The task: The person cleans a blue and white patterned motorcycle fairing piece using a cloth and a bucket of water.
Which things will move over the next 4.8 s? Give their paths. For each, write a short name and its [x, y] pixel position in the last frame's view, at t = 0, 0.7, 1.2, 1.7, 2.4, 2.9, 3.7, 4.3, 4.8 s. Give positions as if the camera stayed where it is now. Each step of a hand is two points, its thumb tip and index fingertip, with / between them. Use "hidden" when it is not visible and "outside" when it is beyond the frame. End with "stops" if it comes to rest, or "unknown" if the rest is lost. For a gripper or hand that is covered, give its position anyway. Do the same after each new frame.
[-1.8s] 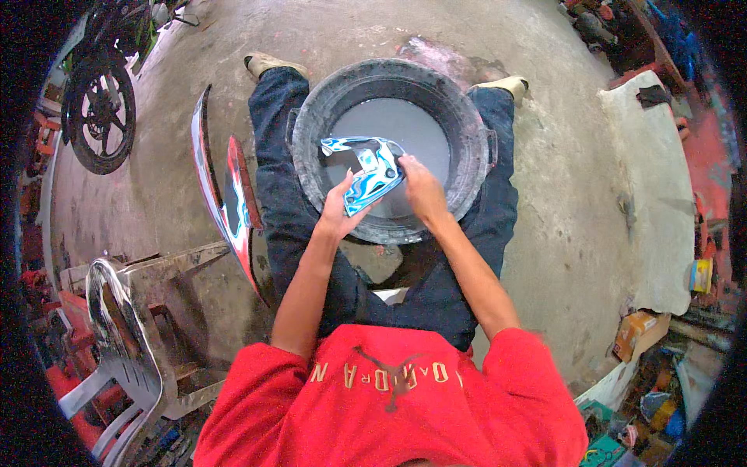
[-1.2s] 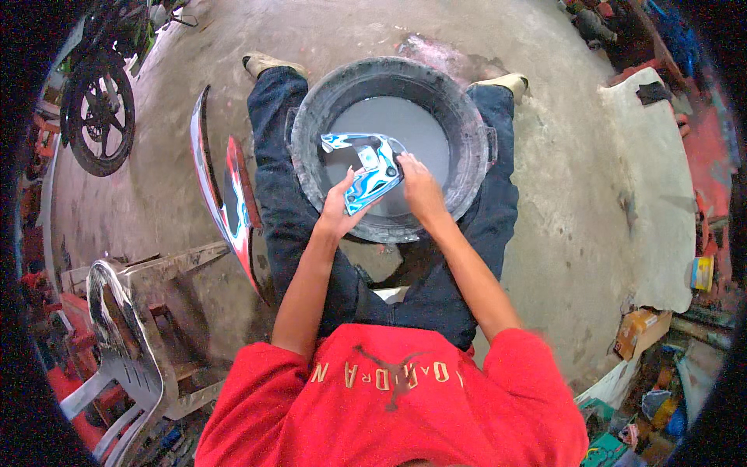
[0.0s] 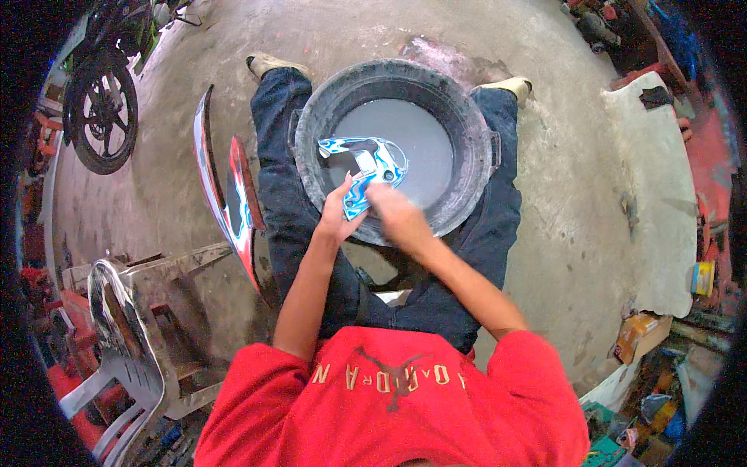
small dark scrubbing cloth: hidden hidden hidden hidden hidden [407, 165] [381, 180] [390, 174] [396, 170]
right hand: [380, 208]/[372, 190] [377, 212]/[364, 195] [406, 178]/[401, 161] [393, 199]/[386, 182] [379, 212]/[366, 196] [405, 185]/[398, 169] [395, 197]/[384, 180] [407, 188]/[402, 169] [404, 189]/[398, 171]

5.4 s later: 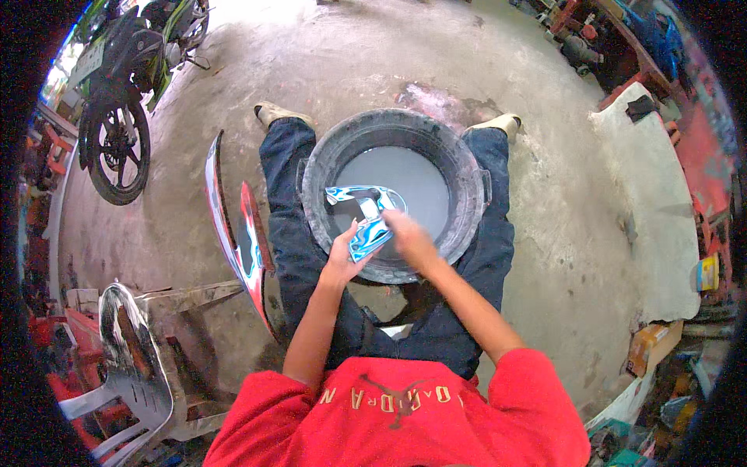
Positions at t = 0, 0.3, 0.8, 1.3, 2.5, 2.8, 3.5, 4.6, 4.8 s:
small dark scrubbing cloth: [396, 209] [398, 207] [401, 203] [418, 212] [363, 232] hidden hidden [402, 204] [347, 256]
right hand: [395, 230]/[385, 214] [375, 259]/[362, 244] [400, 220]/[394, 203] [422, 219]/[418, 209] [380, 250]/[369, 233] [397, 232]/[390, 214] [404, 226]/[398, 211] [408, 220]/[405, 204] [368, 270]/[355, 256]

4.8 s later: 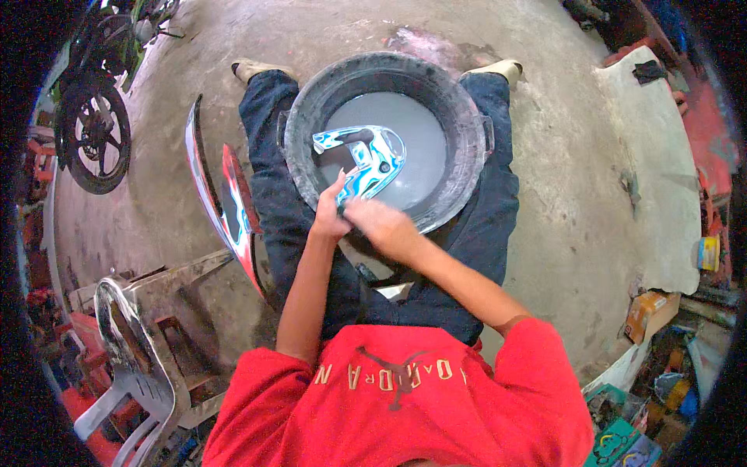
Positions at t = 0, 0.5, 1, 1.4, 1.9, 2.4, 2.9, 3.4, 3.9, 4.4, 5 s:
small dark scrubbing cloth: [342, 210] [396, 154] [366, 180] [379, 171] [394, 161] [408, 152] [395, 170] [382, 189] [402, 165] [422, 143] [377, 160]
left hand: [341, 171]/[364, 167] [345, 170]/[367, 168] [347, 168]/[371, 167] [344, 168]/[368, 167] [346, 169]/[368, 168] [352, 163]/[376, 162] [345, 166]/[367, 164] [338, 167]/[359, 164] [352, 168]/[365, 158] [358, 179]/[364, 165] [357, 193]/[364, 166]
right hand: [365, 224]/[350, 209] [394, 176]/[388, 159] [383, 200]/[370, 183] [375, 215]/[356, 198] [376, 205]/[362, 190] [411, 169]/[406, 149] [388, 198]/[380, 180] [387, 206]/[380, 188] [413, 177]/[415, 173] [426, 149]/[425, 140] [390, 180]/[379, 159]

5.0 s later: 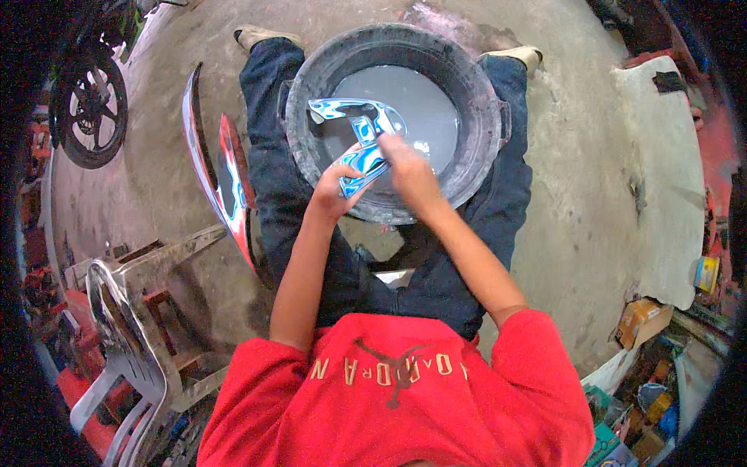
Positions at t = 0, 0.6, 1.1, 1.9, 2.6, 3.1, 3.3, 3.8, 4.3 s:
blue and white patterned fairing piece: [369, 139] [366, 146] [366, 145] [368, 143] [365, 144] [374, 143] [360, 143] [372, 141] [389, 109]
small dark scrubbing cloth: [381, 139] [376, 146] [366, 154] [388, 137] [392, 136] [395, 135] [352, 167] [414, 152] [424, 97]
left hand: [357, 174]/[366, 145] [351, 177]/[363, 147] [351, 175]/[366, 146] [348, 175]/[365, 146] [348, 177]/[366, 146] [351, 174]/[366, 147] [346, 171]/[362, 143] [358, 171]/[371, 145] [348, 114]/[381, 107]
right hand: [393, 161]/[382, 138] [385, 172]/[375, 152] [384, 169]/[376, 151] [389, 163]/[383, 142] [383, 167]/[376, 147] [390, 160]/[384, 142] [377, 177]/[363, 157] [418, 154]/[415, 152] [422, 133]/[407, 110]

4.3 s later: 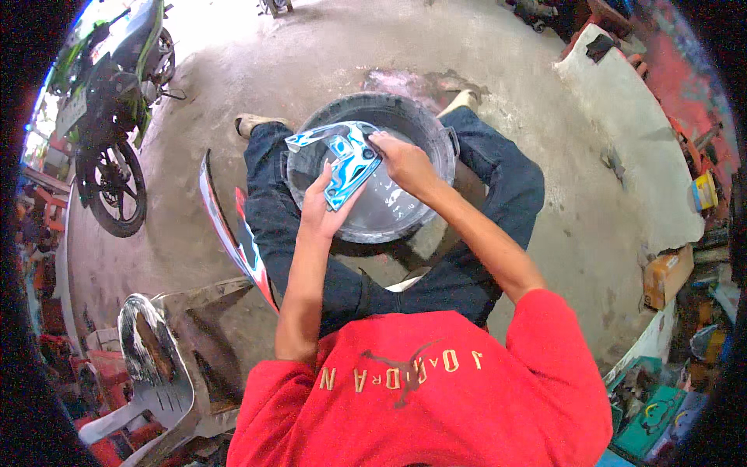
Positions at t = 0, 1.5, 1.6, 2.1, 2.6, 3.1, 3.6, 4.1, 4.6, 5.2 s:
blue and white patterned fairing piece: [351, 154] [334, 85] [335, 80] [346, 89] [343, 89] [339, 85] [334, 86] [340, 84] [340, 86] [337, 91]
small dark scrubbing cloth: [371, 139] [353, 75] [330, 90] [364, 76] [344, 93] [332, 126] [344, 88] [339, 96] [327, 114] [334, 103]
left hand: [324, 163]/[346, 155] [307, 86]/[336, 87] [328, 90]/[340, 89] [360, 118]/[345, 96] [345, 109]/[348, 99] [356, 113]/[346, 96] [353, 111]/[346, 92] [315, 96]/[346, 89] [308, 95]/[341, 93] [302, 97]/[338, 93]
right hand: [376, 164]/[362, 151] [366, 97]/[345, 77] [363, 106]/[340, 84] [374, 100]/[358, 83] [367, 120]/[347, 102] [359, 132]/[336, 112] [364, 115]/[348, 95] [366, 112]/[348, 92] [358, 120]/[343, 103] [358, 115]/[344, 98]

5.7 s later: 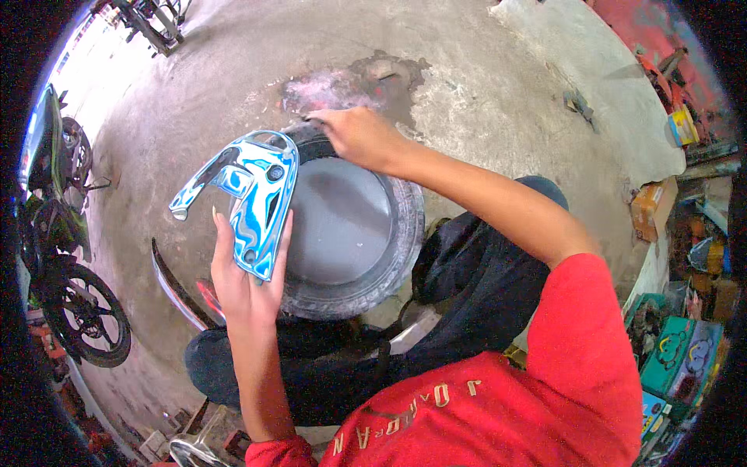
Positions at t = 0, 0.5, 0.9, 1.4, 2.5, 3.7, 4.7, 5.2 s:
small dark scrubbing cloth: [313, 121] [350, 235] [319, 133] [257, 182] [284, 152] [266, 225] [288, 142] [271, 182]
left hand: [215, 216]/[252, 189] [214, 214]/[243, 189] [219, 210]/[243, 186] [219, 216]/[253, 193] [222, 218]/[257, 192] [228, 213]/[264, 187] [222, 211]/[262, 186] [248, 217]/[274, 191]
right hand: [323, 137]/[313, 127] [351, 236]/[354, 235] [320, 148]/[325, 148] [289, 215]/[264, 194] [309, 184]/[286, 165] [307, 214]/[279, 197] [314, 173]/[290, 153] [313, 202]/[281, 185]

